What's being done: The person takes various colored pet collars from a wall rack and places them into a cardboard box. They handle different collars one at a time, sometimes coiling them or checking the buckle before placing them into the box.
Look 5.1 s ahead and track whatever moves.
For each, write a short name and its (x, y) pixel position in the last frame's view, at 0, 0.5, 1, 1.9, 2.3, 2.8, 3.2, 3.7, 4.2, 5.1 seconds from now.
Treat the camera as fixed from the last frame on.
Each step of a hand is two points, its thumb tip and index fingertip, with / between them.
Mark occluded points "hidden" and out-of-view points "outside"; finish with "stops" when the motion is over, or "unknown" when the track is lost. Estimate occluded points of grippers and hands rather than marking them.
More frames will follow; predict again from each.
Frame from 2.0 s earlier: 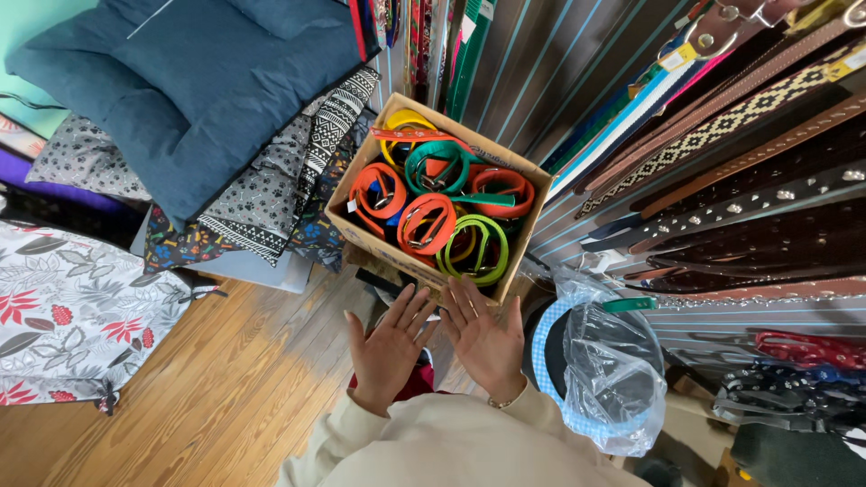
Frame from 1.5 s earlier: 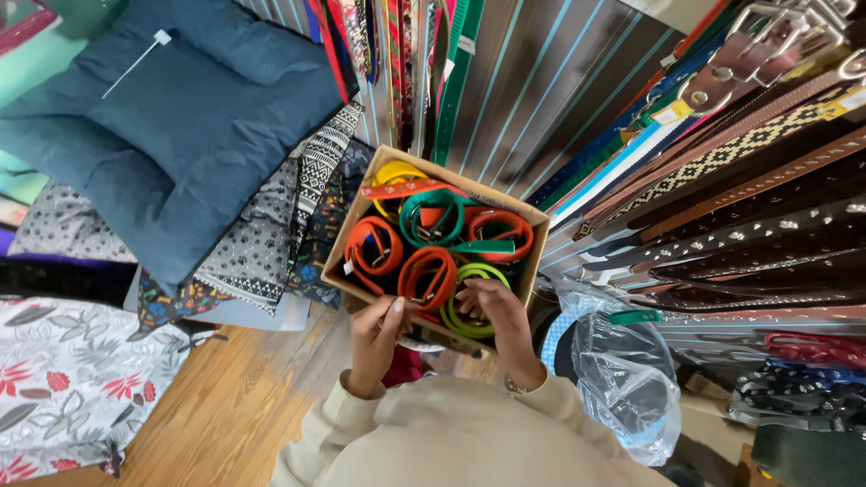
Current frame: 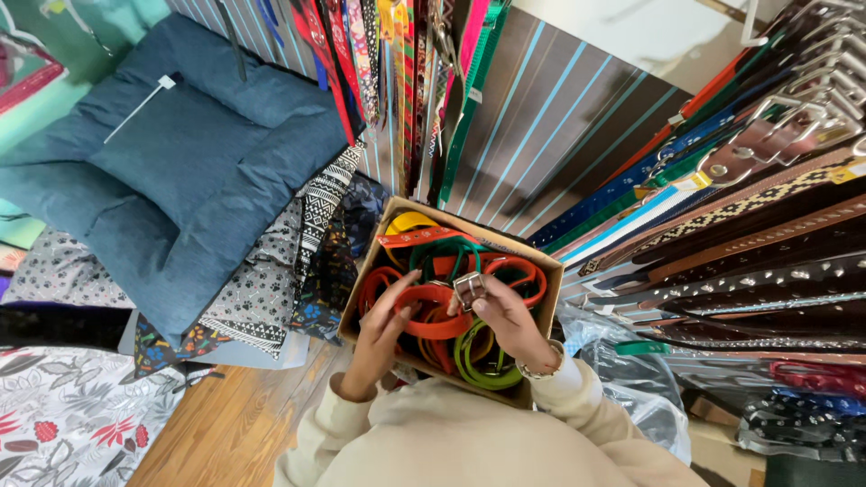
orange collar with metal buckle: (433, 311) (449, 295) (442, 253) (457, 162) (434, 128) (505, 68) (551, 59) (539, 30) (489, 91) (489, 91)
orange collar with metal buckle: (379, 289) (379, 289) (379, 289) (379, 289) (379, 289) (379, 289) (379, 289) (379, 289) (379, 289) (391, 308)
left hand: (410, 310)/(419, 279) (442, 319)/(441, 281) (383, 249)/(391, 241) (377, 252)/(371, 220) (335, 221)/(336, 212) (389, 209)/(374, 183) (414, 276)/(375, 230) (406, 281)/(370, 238) (391, 268)/(377, 239) (367, 267)/(371, 249)
right hand: (475, 302)/(455, 296) (490, 235)/(480, 230) (595, 211)/(587, 204) outside outside outside outside outside (440, 207)/(437, 197) (397, 304)/(396, 298)

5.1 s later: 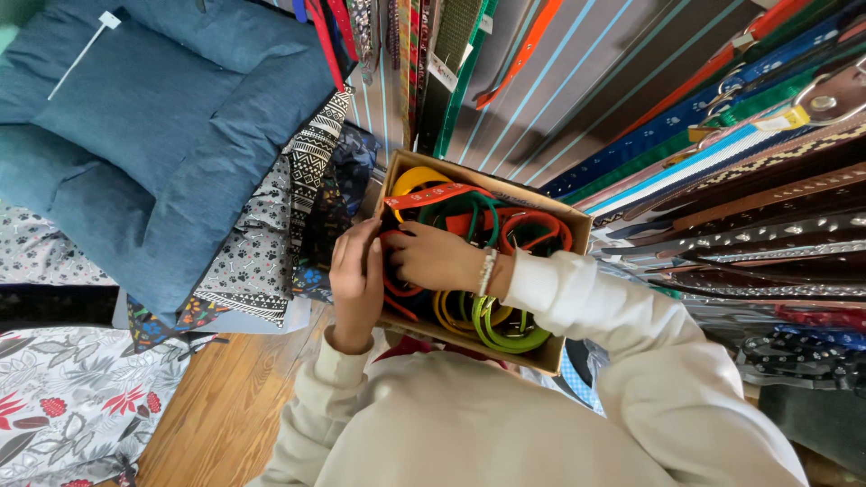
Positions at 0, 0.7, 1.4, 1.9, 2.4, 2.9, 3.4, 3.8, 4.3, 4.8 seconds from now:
orange collar with metal buckle: (399, 277) (419, 306) (556, 115) outside outside outside (584, 39) outside outside (586, 33)
left hand: (375, 243)/(378, 222) (372, 300)/(400, 236) (372, 258)/(395, 231) (371, 248)/(380, 218) (372, 249)/(382, 221) (371, 249)/(387, 222) (374, 251)/(393, 220) (374, 252)/(392, 221) (368, 242)/(388, 216) (374, 240)/(393, 215)
right hand: (404, 274)/(403, 267) (444, 201)/(435, 220) outside outside outside (536, 78)/(493, 79) (469, 224)/(458, 212) (512, 137)/(527, 141) (490, 91)/(496, 86) (511, 135)/(509, 124)

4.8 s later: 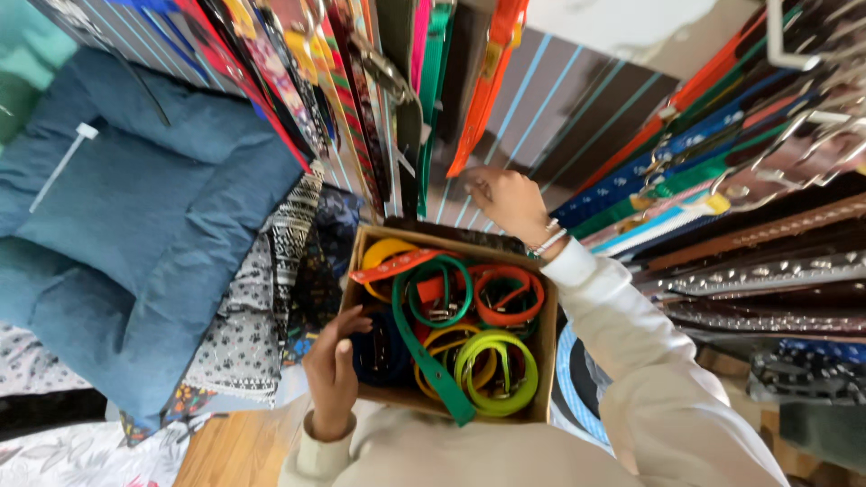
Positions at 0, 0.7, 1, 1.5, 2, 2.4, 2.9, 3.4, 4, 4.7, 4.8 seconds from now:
wide orange collar with brown leather end: (507, 296) (499, 297) (500, 299) (503, 317) (459, 333) (450, 335) (436, 341) (429, 312) (424, 332) stops
left hand: (342, 338)/(361, 306) (357, 336)/(367, 321) (357, 341)/(368, 329) (370, 351)/(380, 338) (432, 352)/(427, 331) (414, 329)/(418, 314) (409, 320)/(410, 312) (398, 316)/(393, 276) (418, 326)/(429, 320) (442, 314)/(449, 314) (444, 307)/(450, 310)
right hand: (476, 196)/(472, 186) (490, 328)/(499, 311) (496, 332)/(498, 308) (494, 355)/(494, 332) (441, 384)/(450, 359) (465, 353)/(465, 335) (467, 319)/(465, 318) (480, 323)/(479, 315) (455, 339)/(441, 316) (465, 321)/(463, 325) (461, 313)/(457, 318)

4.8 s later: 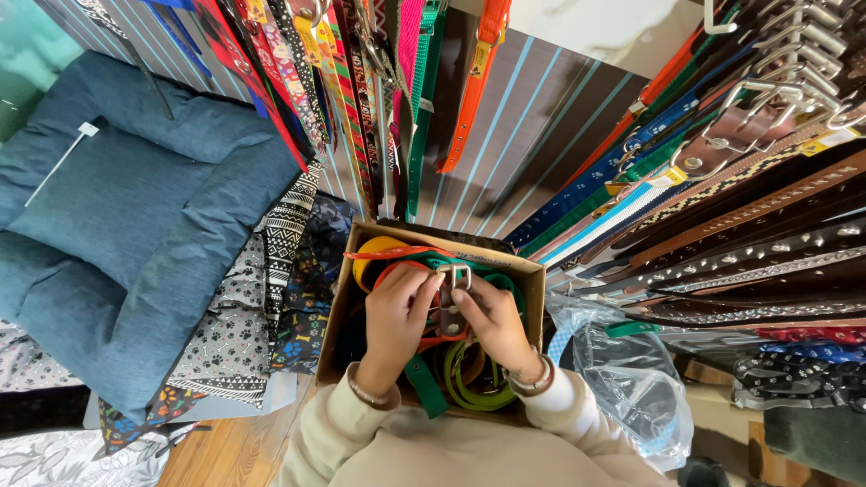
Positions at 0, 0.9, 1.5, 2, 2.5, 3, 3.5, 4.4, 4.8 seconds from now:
wide orange collar with brown leather end: (422, 304) (430, 261) (464, 184) (475, 177) (487, 215) (483, 192) (468, 108) (518, 154) (532, 163)
left hand: (440, 279)/(445, 283) (352, 308)/(367, 297) (354, 301)/(371, 291) (355, 298)/(370, 295) (363, 299)/(378, 298) (363, 306)/(377, 307) (364, 308)/(376, 306) (362, 305)/(376, 303) (359, 311)/(371, 311)
right hand: (456, 292)/(451, 299) (495, 184)/(488, 197) outside/(558, 21) (536, 107)/(512, 104) (463, 268)/(459, 233) (442, 333)/(434, 295) (470, 241)/(462, 237) (487, 179)/(498, 194) (480, 226)/(490, 230)

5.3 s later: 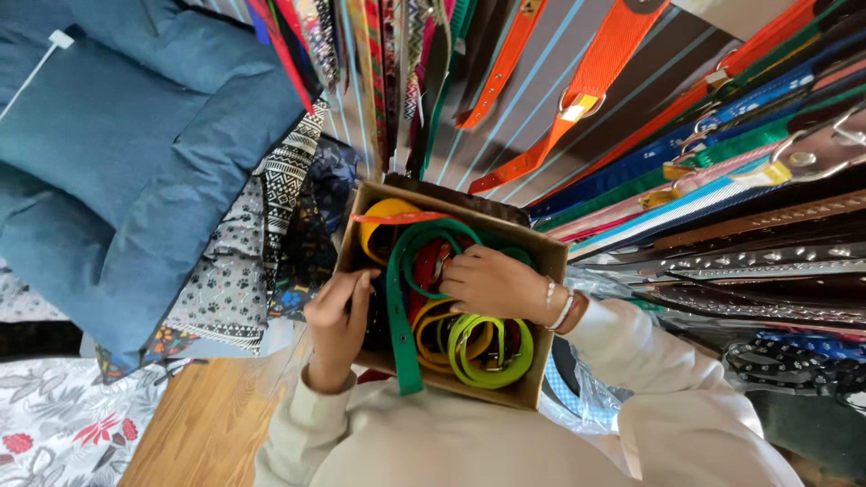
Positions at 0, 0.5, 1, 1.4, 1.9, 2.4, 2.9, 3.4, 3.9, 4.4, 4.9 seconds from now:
green collar with brown leather end: (426, 260) (433, 268) (439, 272) (448, 265) (456, 259) (459, 247) (504, 275) (628, 239) (624, 199) (609, 178) (593, 202)
left hand: (366, 273)/(382, 273) (395, 301)/(395, 279) (418, 347)/(410, 321) (446, 325)/(453, 306) (447, 333)/(449, 318) (442, 322)/(443, 306) (387, 312)/(369, 280) (371, 308)/(382, 291) (381, 302)/(362, 271) (380, 309)/(370, 282) (382, 314)/(379, 288)
right hand: (443, 306)/(452, 285) (449, 305)/(450, 296) (476, 280)/(461, 277) (496, 263)/(479, 253) (467, 357)/(454, 293) (458, 312)/(460, 303) (568, 249)/(559, 240) outside/(859, 21) outside (614, 158)/(653, 105) (455, 301)/(456, 287)

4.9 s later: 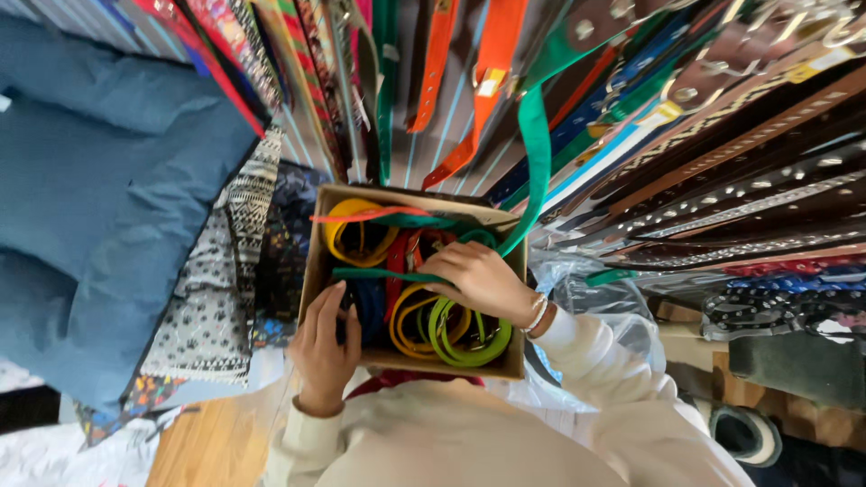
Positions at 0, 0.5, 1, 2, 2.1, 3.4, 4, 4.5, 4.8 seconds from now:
wide orange collar with brown leather end: (489, 88) (489, 88) (489, 88) (489, 88) (489, 88) (489, 88) (492, 80) (490, 60) (489, 46)
green collar with brown leather end: (537, 169) (538, 170) (539, 140) (524, 130) (523, 139) (615, 40) (595, 53) (555, 45) (544, 55)
left hand: (354, 304)/(347, 279) (335, 317)/(331, 295) (342, 314)/(344, 293) (338, 333)/(341, 305) (340, 328)/(343, 301) (574, 80)/outside (644, 37)/outside outside (609, 0)/outside
right hand: (426, 285)/(425, 272) (384, 287)/(378, 269) (425, 238)/(415, 233) (494, 185)/(487, 182) (491, 201)/(489, 188) (560, 35)/outside outside outside outside

